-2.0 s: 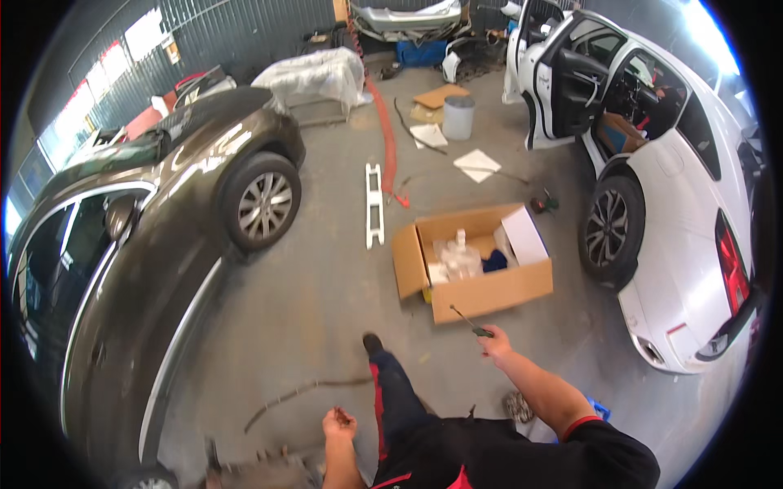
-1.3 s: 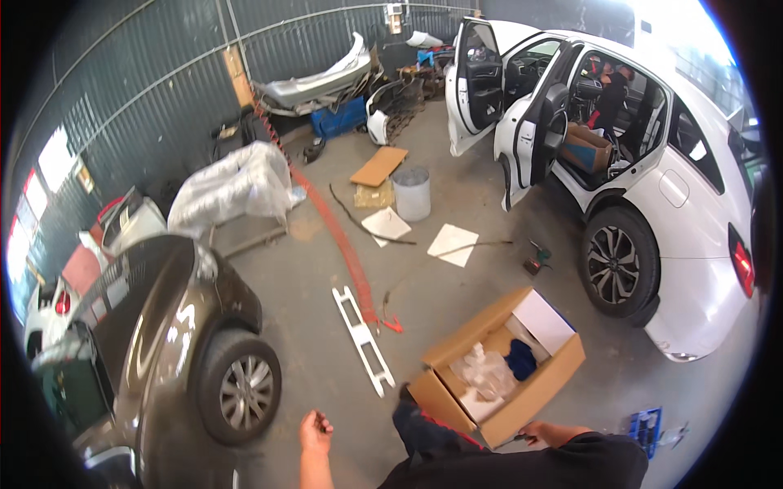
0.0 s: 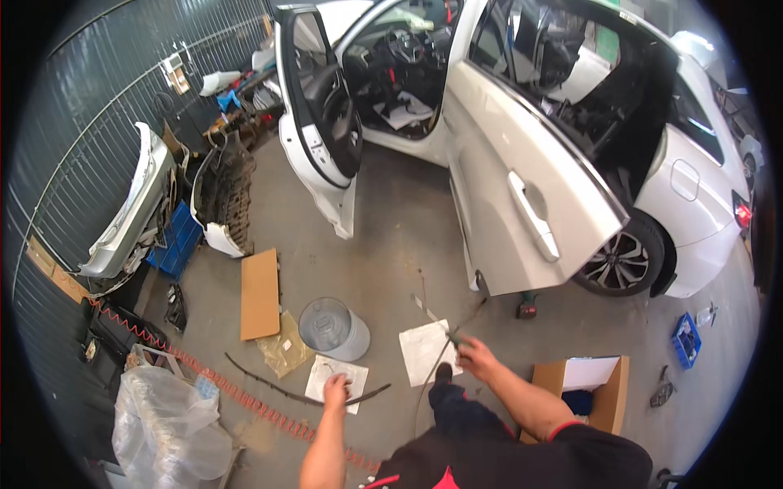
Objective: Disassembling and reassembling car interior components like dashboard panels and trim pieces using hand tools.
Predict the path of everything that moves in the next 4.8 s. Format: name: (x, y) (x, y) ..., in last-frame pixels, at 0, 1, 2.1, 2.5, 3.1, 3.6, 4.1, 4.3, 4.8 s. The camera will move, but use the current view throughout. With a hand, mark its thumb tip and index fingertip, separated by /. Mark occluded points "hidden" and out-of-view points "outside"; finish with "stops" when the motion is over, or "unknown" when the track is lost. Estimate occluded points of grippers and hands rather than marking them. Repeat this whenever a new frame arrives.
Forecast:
green-handled screwdriver: (445, 331) (393, 154) (372, 118) (374, 117) (385, 114) (392, 104) (385, 89) (382, 88) (378, 91)
dark lower dashboard panel with switches: hidden (372, 63) (380, 85) stops
left hand: (344, 375)/(345, 375) (356, 180)/(357, 185) (369, 101)/(364, 101) (371, 107)/(368, 107) (367, 108)/(365, 106) (371, 100)/(367, 96) (375, 107)/(371, 104) stops
right hand: (458, 353)/(457, 338) (398, 159)/(401, 159) (375, 123)/(375, 121) (376, 121)/(376, 118) (392, 114)/(393, 114) (403, 102)/(404, 101) (391, 93)/(392, 89) (386, 92)/(387, 88) (381, 96)/(381, 91)

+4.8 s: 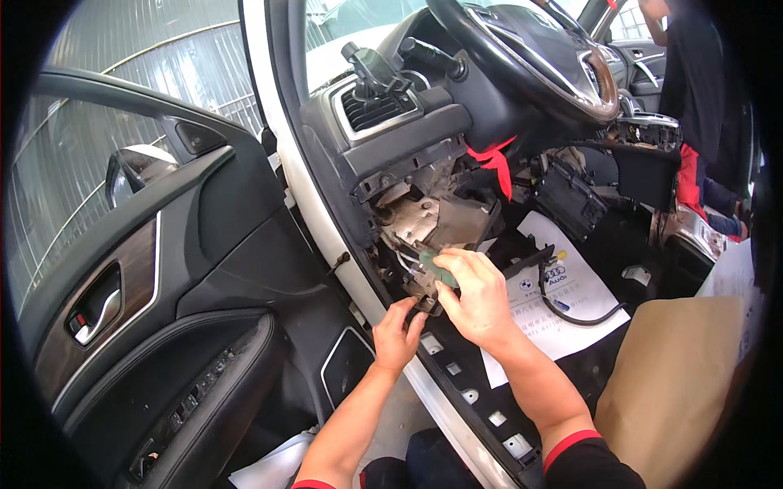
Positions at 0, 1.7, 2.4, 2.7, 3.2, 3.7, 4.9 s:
green-handled screwdriver: (427, 258) (421, 232) (413, 235) (413, 235) (412, 242) stops
dark lower dashboard panel with switches: (462, 232) (480, 229) (475, 226) (473, 226) (469, 230) stops
left hand: (422, 315)/(415, 299) (418, 255)/(410, 246) (418, 255)/(412, 247) (416, 256)/(414, 250) (414, 257)/(414, 252) (420, 256)/(407, 246) (403, 240)/(412, 252)
right hand: (444, 285)/(443, 262) (422, 262)/(423, 247) (417, 266)/(417, 252) (419, 268)/(415, 251) (424, 279)/(418, 260) (417, 270)/(417, 247) (418, 278)/(422, 254)

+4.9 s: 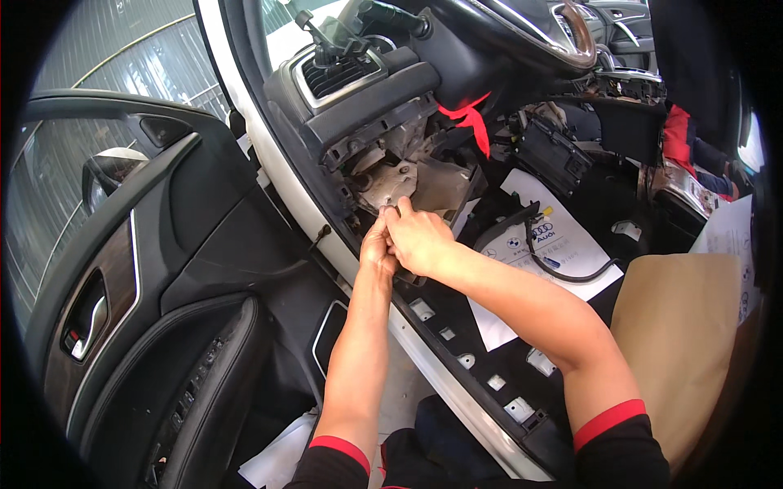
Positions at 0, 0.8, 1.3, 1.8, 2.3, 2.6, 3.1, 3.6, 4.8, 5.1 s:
green-handled screwdriver: (387, 210) (389, 212) (384, 212) (386, 215) (382, 213) (380, 212) (387, 208) (383, 200) (376, 176) (500, 241)
left hand: (383, 207)/(393, 218) (380, 203)/(393, 215) (386, 199)/(397, 203) (377, 202)/(388, 213) (378, 201)/(388, 211) (376, 202)/(391, 208) (374, 202)/(387, 212) (363, 237)/(367, 232) (392, 328)/(397, 326) (427, 352)/(431, 351)
right hand: (401, 245)/(403, 219) (391, 229)/(402, 212) (395, 231)/(403, 211) (395, 230)/(402, 210) (387, 228)/(395, 212) (388, 225)/(397, 208) (397, 230)/(403, 205) (384, 198)/(400, 206) (405, 197)/(394, 181) (546, 246)/(519, 228)

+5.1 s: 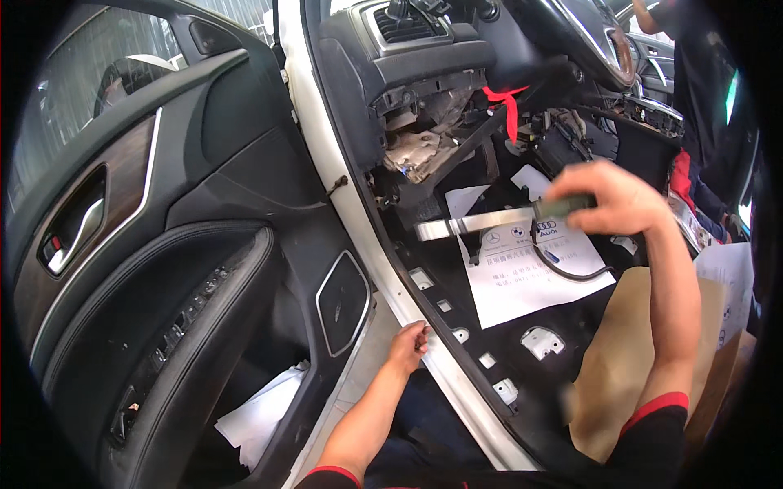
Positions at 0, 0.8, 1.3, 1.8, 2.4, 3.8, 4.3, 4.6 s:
green-handled screwdriver: (536, 211) (541, 299) stops
dark lower dashboard panel with switches: (453, 159) (453, 159) (453, 159) (457, 154) (444, 121) (449, 117) (431, 113) (430, 112)
left hand: (421, 322)/(425, 322) (478, 326)/(476, 322) (444, 272)/(428, 261) (419, 205)/(400, 192) (413, 163)/(386, 148) (413, 155)/(383, 148) (409, 158)/(381, 151) (410, 161)/(382, 153)
right hand: (574, 226)/(553, 205) (559, 301)/(558, 304) (564, 300)/(563, 301) (559, 304)/(560, 303) (547, 252)/(550, 239) (485, 97)/(516, 77) (423, 82)/(440, 39) (482, 63)/(455, 90)

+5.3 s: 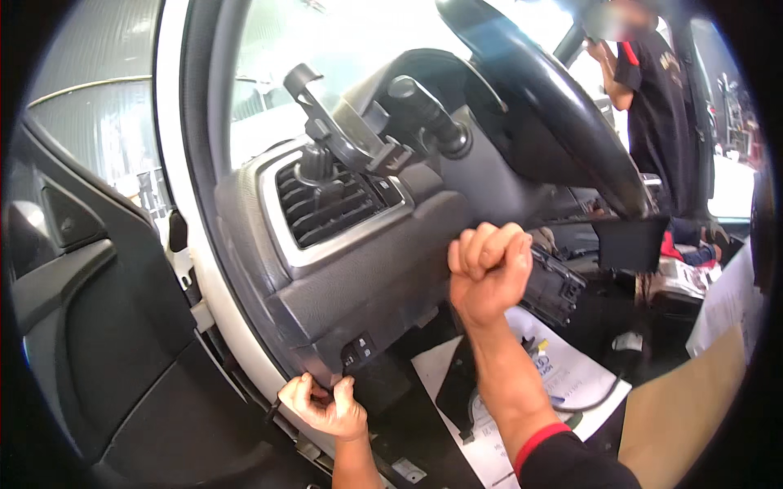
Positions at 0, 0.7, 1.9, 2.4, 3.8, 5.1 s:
dark lower dashboard panel with switches: (385, 312) (392, 319) (376, 316) (376, 316) (351, 311) (413, 311)
left hand: (339, 378)/(307, 375) (354, 376)/(313, 377) (448, 454)/(442, 448) (444, 473)/(438, 470) outside/(434, 488) outside/(438, 488)
right hand: (528, 226)/(492, 259) (364, 461)/(380, 439) (440, 345)/(433, 358) (404, 336)/(394, 332) (392, 314)/(372, 304) (438, 278)/(430, 273)

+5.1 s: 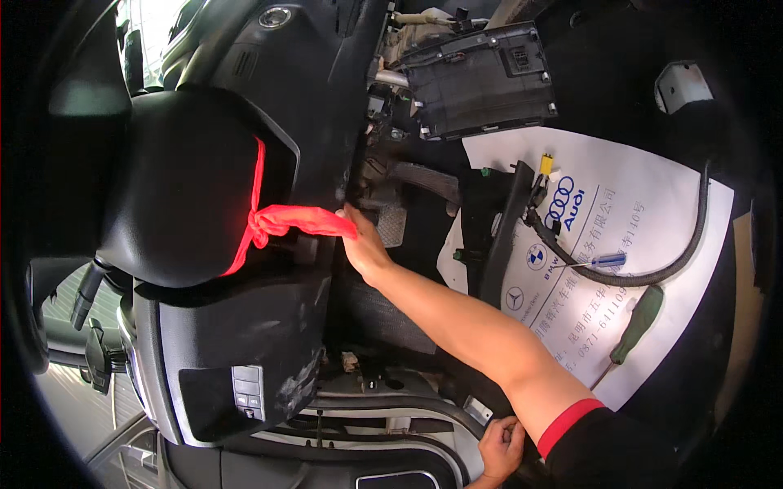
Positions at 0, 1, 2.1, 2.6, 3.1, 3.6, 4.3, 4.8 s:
black curved trim piece with green clips: (492, 226) (492, 226) (492, 226) (492, 226) (498, 258) (498, 261) stops
left hand: (521, 422)/(516, 419) (526, 433)/(515, 425) (525, 430)/(521, 426) (524, 417)/(519, 414) (518, 414)/(520, 403) (557, 367)/(554, 352) (527, 413)/(515, 402) (524, 415)/(517, 405)
right hand: (337, 211)/(341, 200) (329, 258)/(324, 253) (352, 273)/(347, 263) (370, 305)/(366, 300) (573, 378)/(566, 373) (611, 361)/(606, 357) (599, 353)/(602, 338) (517, 285)/(528, 257)

